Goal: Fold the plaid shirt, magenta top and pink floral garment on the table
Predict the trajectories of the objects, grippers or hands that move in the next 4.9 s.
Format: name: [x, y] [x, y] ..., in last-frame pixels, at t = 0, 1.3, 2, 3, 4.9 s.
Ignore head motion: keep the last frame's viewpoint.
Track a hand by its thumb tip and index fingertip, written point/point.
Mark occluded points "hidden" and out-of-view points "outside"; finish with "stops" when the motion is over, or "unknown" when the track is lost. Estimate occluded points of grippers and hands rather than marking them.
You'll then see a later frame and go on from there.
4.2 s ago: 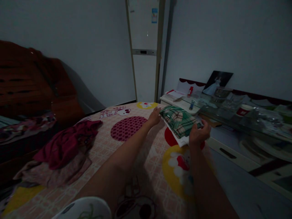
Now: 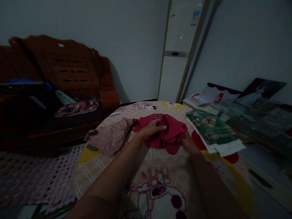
magenta top: [163, 133] [171, 157] [170, 159] [167, 154] [160, 134]
left hand: [167, 127]/[168, 125] [163, 142]/[167, 141] [163, 141]/[166, 138] [148, 129]/[149, 130] [143, 151]/[147, 145]
right hand: [176, 132]/[177, 126] [182, 141]/[180, 129] [181, 140]/[178, 131] [183, 141]/[179, 138] [181, 139]/[181, 140]

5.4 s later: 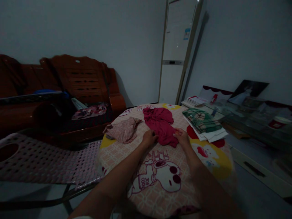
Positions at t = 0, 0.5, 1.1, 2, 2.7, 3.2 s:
left hand: [157, 135]/[155, 136] [144, 131]/[143, 129] [139, 127]/[140, 125] [140, 127]/[139, 131] [143, 127]/[142, 126] [140, 124]/[138, 127]
right hand: [174, 133]/[174, 128] [183, 131]/[183, 129] [186, 134]/[185, 134] [186, 134]/[186, 134] [195, 132]/[193, 131] [194, 132]/[192, 130]

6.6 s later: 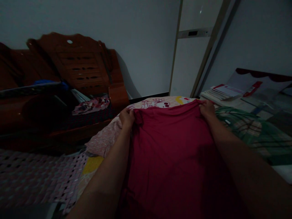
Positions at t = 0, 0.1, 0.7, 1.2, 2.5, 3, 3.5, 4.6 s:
magenta top: [176, 157] [175, 157] [178, 158] [177, 154] [180, 167] [176, 171] [177, 171] [174, 174]
left hand: [132, 110]/[133, 111] [130, 109]/[132, 110] [137, 110]/[136, 102] [134, 134]/[136, 134] [131, 194]/[133, 157] [131, 208]/[136, 172] [124, 197]/[131, 175] [114, 188]/[117, 182]

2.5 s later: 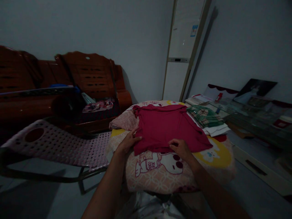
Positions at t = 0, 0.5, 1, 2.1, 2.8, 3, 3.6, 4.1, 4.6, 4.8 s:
left hand: [143, 137]/[141, 127] [143, 142]/[144, 132] [140, 136]/[141, 132] [132, 142]/[132, 140] [159, 150]/[161, 151] [159, 150]/[161, 151] [155, 153]/[158, 151] [151, 156]/[154, 154] [146, 158]/[147, 159] [141, 132]/[141, 130]
right hand: [170, 145]/[168, 146] [178, 147]/[175, 147] [168, 154]/[170, 149] [180, 150]/[177, 148] [189, 153]/[185, 152] [189, 153]/[186, 153] [185, 152]/[184, 154] [187, 153]/[185, 154] [187, 155]/[185, 156] [176, 148]/[174, 147]

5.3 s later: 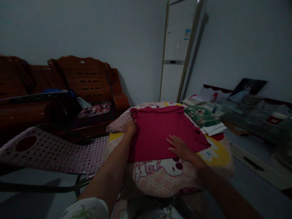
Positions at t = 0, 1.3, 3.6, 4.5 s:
magenta top: [163, 131] [162, 132] [174, 131] [175, 131]
left hand: [135, 125]/[134, 124] [135, 126]/[133, 127] [154, 113]/[157, 112] [160, 118]/[158, 110]

